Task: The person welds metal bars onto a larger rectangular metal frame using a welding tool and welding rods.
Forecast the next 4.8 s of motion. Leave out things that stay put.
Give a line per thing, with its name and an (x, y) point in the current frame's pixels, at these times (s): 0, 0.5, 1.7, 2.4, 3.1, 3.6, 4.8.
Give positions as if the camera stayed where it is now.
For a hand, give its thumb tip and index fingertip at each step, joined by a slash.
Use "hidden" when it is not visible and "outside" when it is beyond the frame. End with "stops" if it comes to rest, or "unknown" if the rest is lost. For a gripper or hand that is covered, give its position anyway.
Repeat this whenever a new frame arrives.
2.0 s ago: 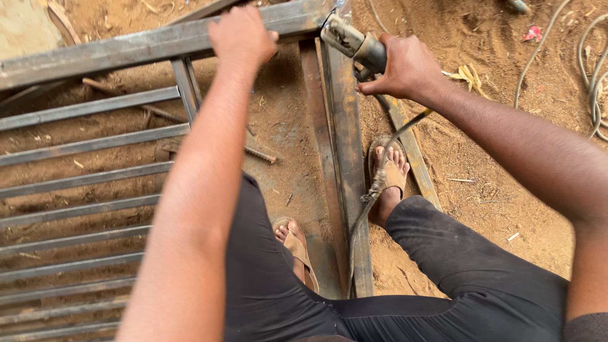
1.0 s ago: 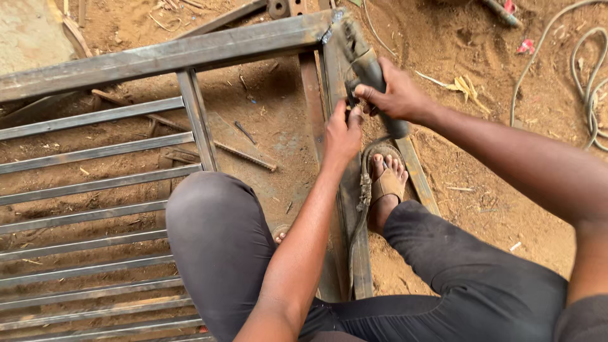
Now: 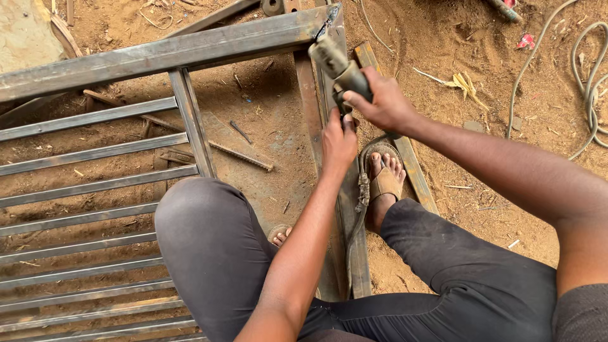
welding electrode holder with rod: (351, 80) (351, 79) (346, 91) (346, 82) (347, 81) (350, 76) (376, 60)
left hand: (348, 114)/(346, 110) (352, 119)/(348, 110) (353, 121)/(353, 114) (347, 109)/(346, 108) (346, 107)/(345, 102) (347, 106)/(344, 103) (365, 105)/(356, 91)
right hand: (344, 95)/(359, 78) (342, 95)/(361, 82) (342, 109)/(356, 82) (342, 99)/(356, 73) (344, 97)/(357, 72) (345, 89)/(357, 65) (374, 60)/(379, 63)

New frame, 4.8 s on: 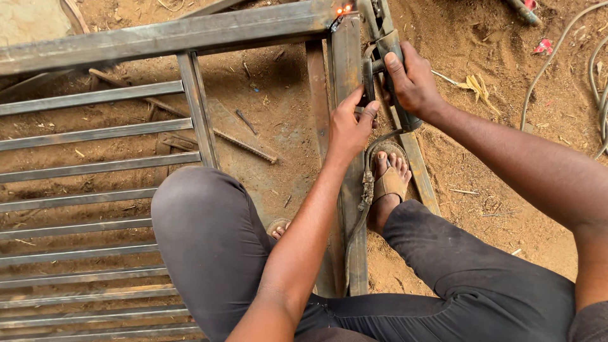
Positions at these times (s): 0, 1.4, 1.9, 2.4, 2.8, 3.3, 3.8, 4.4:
welding electrode holder with rod: (390, 55) (377, 54) (396, 42) (392, 40) (393, 39) (386, 42) stops
left hand: (377, 101)/(368, 86) (371, 108)/(366, 87) (388, 98)/(375, 70) (381, 99)/(369, 76) (383, 101)/(365, 78) (376, 101)/(360, 82) stops
right hand: (388, 55)/(392, 58) (371, 60)/(382, 60) (400, 34)/(385, 53) (390, 39)/(384, 45) (390, 39)/(386, 48) (382, 46)/(385, 48) (381, 47)/(385, 50) (379, 49)/(388, 56)

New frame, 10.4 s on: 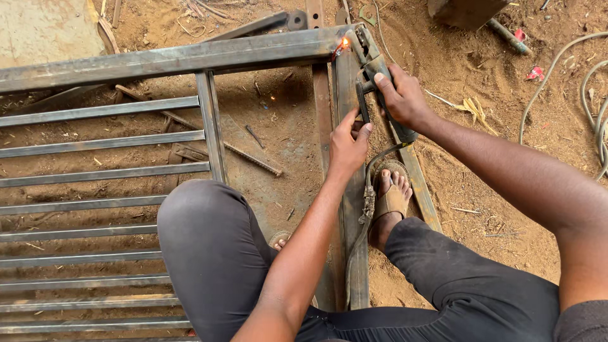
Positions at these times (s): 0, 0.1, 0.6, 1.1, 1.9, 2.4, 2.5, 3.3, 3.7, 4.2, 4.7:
welding electrode holder with rod: (378, 71) (377, 70) (375, 69) (378, 71) (375, 70) (373, 73) (373, 72) (377, 72) (372, 73) (371, 72) (364, 72)
left hand: (370, 125)/(358, 107) (370, 126)/(358, 107) (368, 124)/(358, 105) (370, 125)/(361, 107) (368, 125)/(359, 105) (369, 125)/(357, 108) (369, 125)/(358, 109) (367, 124)/(358, 106) (366, 126)/(355, 111) (365, 125)/(354, 110) (353, 116)/(350, 102)
right hand: (377, 76)/(381, 83) (377, 74)/(383, 84) (375, 76)/(379, 83) (377, 75)/(381, 81) (376, 74)/(377, 83) (375, 76)/(381, 85) (375, 76)/(382, 86) (378, 77)/(376, 81) (374, 77)/(379, 79) (370, 76)/(375, 86) (364, 79)/(364, 90)

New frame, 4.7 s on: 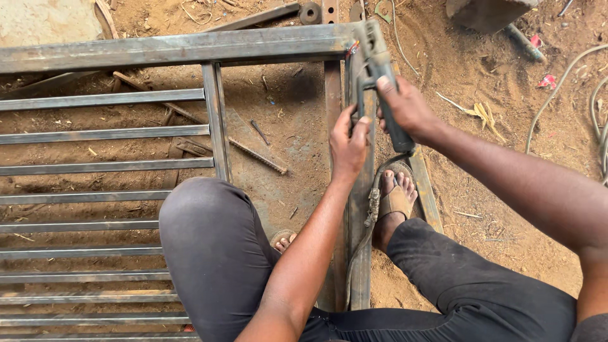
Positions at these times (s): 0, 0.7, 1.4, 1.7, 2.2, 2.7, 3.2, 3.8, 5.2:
welding electrode holder with rod: (381, 72) (394, 78) (388, 74) (387, 74) (388, 76) (384, 77) (387, 78) (387, 78) (391, 74)
left hand: (367, 118)/(364, 102) (378, 119)/(369, 102) (377, 125)/(367, 110) (376, 123)/(367, 110) (377, 126)/(370, 113) (374, 127)/(362, 114) (377, 128)/(367, 115) (376, 129)/(368, 117) (378, 126)/(369, 110)
right hand: (381, 80)/(379, 91) (392, 72)/(385, 84) (390, 82)/(388, 95) (388, 83)/(385, 92) (389, 86)/(387, 93) (385, 90)/(383, 94) (389, 89)/(384, 92) (388, 90)/(389, 98) (392, 84)/(389, 92)

